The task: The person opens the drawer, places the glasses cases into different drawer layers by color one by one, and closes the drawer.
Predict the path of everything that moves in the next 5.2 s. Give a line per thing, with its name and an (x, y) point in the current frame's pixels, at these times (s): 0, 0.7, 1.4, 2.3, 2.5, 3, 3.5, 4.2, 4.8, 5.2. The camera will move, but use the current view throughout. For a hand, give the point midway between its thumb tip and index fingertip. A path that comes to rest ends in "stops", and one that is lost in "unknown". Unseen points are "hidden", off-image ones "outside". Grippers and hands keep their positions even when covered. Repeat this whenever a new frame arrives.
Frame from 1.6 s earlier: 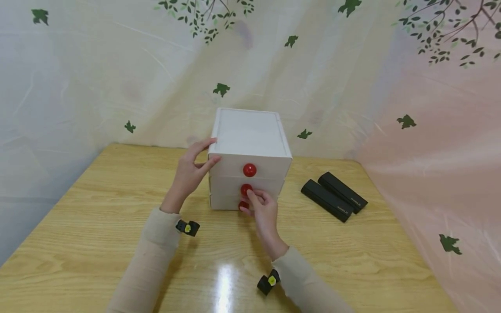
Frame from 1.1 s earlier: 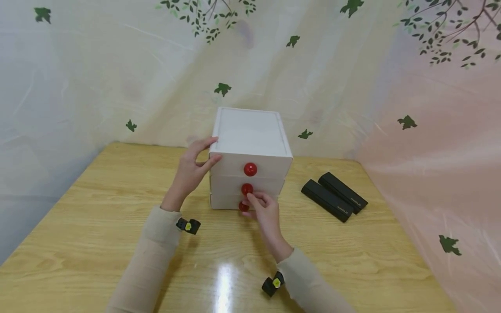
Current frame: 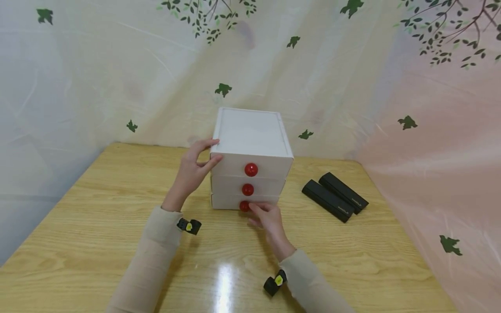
white plastic drawer with red knob: (243, 202) (243, 202) (243, 203) (243, 212) (243, 215) (245, 224) (245, 229) (246, 235) (247, 240) (245, 244)
right hand: (251, 204) (250, 201) (249, 203) (247, 217) (248, 221) (248, 233) (250, 241) (251, 248) (251, 256) (247, 261)

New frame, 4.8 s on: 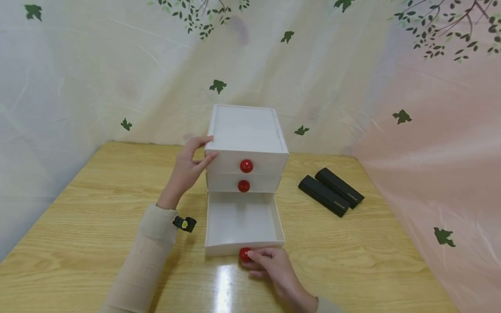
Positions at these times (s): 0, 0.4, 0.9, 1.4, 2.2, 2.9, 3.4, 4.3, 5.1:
black glasses case: (323, 196) (323, 196) (323, 196) (323, 196) (323, 196) (323, 196) (321, 194) (291, 212) (252, 212)
right hand: (248, 253) (245, 258) (268, 263) (299, 230) (324, 193) (322, 195) (322, 196) (296, 214) (258, 216)

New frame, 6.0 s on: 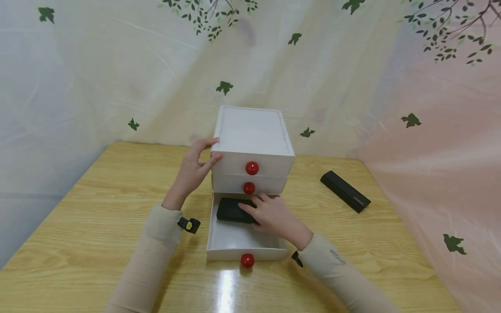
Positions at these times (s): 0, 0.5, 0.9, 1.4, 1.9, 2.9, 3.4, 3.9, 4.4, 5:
black glasses case: (345, 191) (345, 191) (345, 191) (345, 191) (345, 191) (345, 191) (347, 192) (346, 192) (344, 191) (336, 200)
right hand: (247, 216) (244, 215) (244, 211) (247, 208) (266, 211) (333, 194) (348, 193) (347, 194) (345, 195) (342, 206)

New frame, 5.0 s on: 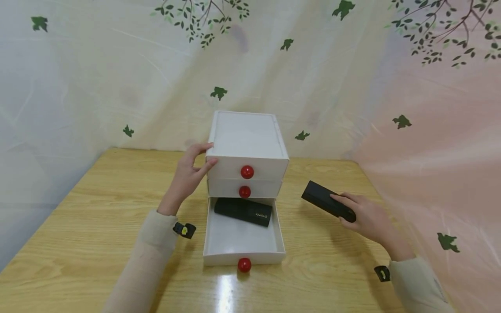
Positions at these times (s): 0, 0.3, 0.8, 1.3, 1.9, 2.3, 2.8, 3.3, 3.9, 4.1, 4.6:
black glasses case: (330, 202) (321, 208) (291, 218) (253, 225) (239, 230) (239, 231) (240, 235) stops
right hand: (336, 208) (325, 213) (295, 223) (260, 232) (245, 237) (243, 238) (243, 238) (244, 237) (253, 243) (251, 257) (249, 268)

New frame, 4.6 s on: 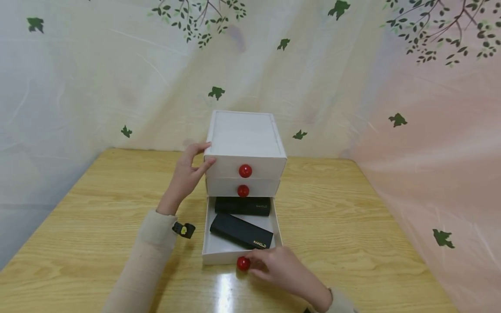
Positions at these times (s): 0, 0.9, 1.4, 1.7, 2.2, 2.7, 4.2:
white plastic drawer with red knob: (243, 251) (239, 234) (239, 229) (239, 229) (240, 227) (239, 216) (239, 204)
right hand: (247, 265) (241, 246) (242, 242) (241, 243) (240, 242) (241, 228) (243, 209)

